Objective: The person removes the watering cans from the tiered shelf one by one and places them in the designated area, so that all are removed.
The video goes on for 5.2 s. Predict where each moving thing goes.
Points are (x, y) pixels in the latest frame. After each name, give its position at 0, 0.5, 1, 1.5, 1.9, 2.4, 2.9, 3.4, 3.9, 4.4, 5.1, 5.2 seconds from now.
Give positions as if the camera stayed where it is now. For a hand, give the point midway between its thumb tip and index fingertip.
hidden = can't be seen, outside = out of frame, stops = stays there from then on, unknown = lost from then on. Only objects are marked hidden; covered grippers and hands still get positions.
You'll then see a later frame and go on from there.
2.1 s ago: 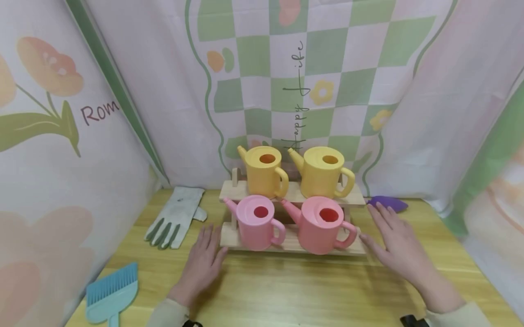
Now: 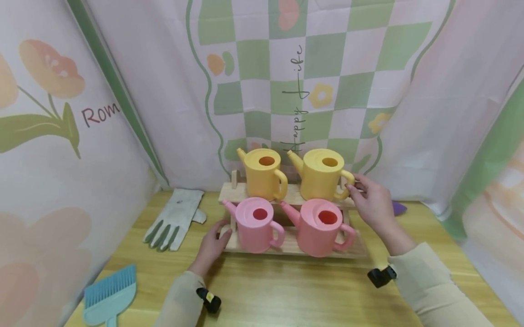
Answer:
light yellow watering can: (321, 174) (331, 170) (346, 169) (360, 172) (369, 174) (382, 178) (393, 183) (397, 188) (394, 192) (390, 197) (383, 203) (382, 204)
right hand: (359, 180) (371, 175) (387, 176) (403, 178) (414, 180) (428, 186) (441, 191) (443, 197) (438, 201) (432, 206) (424, 211) (422, 213)

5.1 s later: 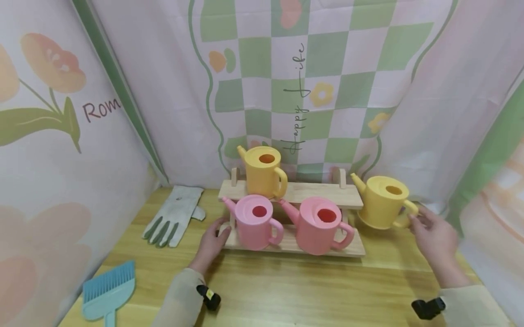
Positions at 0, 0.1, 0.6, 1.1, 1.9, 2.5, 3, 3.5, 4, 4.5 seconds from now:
light yellow watering can: (382, 202) (381, 203) (377, 206) (374, 210) (373, 209) stops
right hand: (422, 211) (420, 213) (416, 216) (413, 219) (412, 221) (406, 196) (375, 186) (343, 181) (313, 181) (295, 178)

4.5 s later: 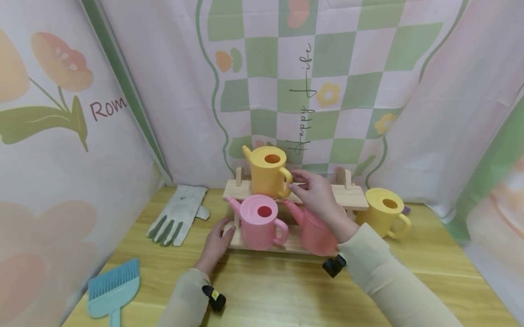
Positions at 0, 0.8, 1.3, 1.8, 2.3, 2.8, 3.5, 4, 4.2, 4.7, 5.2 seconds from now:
golden yellow watering can: (269, 171) (272, 172) (287, 168) (304, 166) (321, 164) (334, 166) (355, 170) (371, 173) (379, 174) (396, 179) (421, 186)
right hand: (300, 179) (305, 177) (323, 172) (344, 170) (364, 168) (379, 171) (402, 177) (420, 180) (427, 182) (447, 190) (473, 199)

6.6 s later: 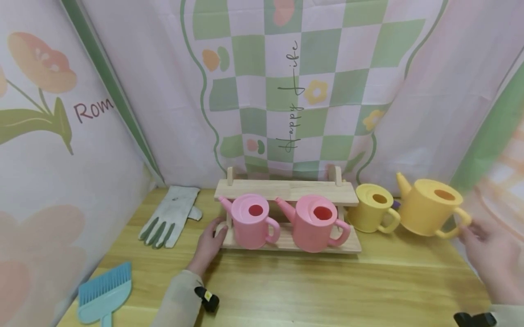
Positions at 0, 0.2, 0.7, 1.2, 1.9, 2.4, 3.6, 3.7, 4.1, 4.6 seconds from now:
golden yellow watering can: (428, 208) (426, 211) (420, 216) stops
coral pink watering can: (314, 223) (314, 223) (314, 223) (314, 223) (314, 223) (314, 223) (315, 225) (318, 224) (328, 222) (339, 223)
right hand: (469, 227) (469, 227) (459, 233) (460, 230) (410, 214) (369, 223) (359, 230) (362, 230) (373, 231) (386, 232)

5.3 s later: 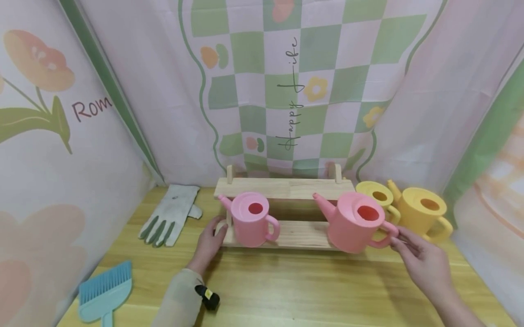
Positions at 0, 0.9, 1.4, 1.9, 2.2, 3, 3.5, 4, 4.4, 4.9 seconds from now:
coral pink watering can: (355, 223) (374, 230) (385, 233) (394, 235) (394, 236) (389, 240) stops
right hand: (403, 234) (425, 243) (435, 248) (444, 250) (446, 252) (436, 254) (435, 258) (435, 258) (443, 249) (429, 237)

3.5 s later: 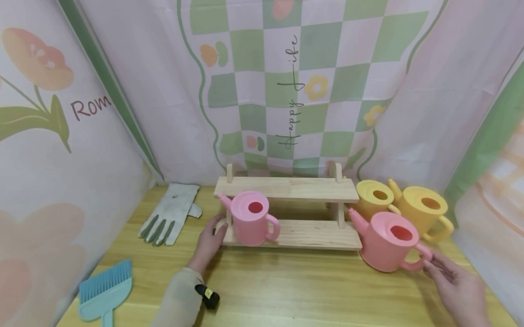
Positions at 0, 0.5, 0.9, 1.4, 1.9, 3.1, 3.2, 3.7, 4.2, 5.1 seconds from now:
right hand: (436, 257) (435, 258) (444, 249) (430, 237) (408, 230) (349, 220) (344, 219) (320, 220) (299, 224) (283, 226)

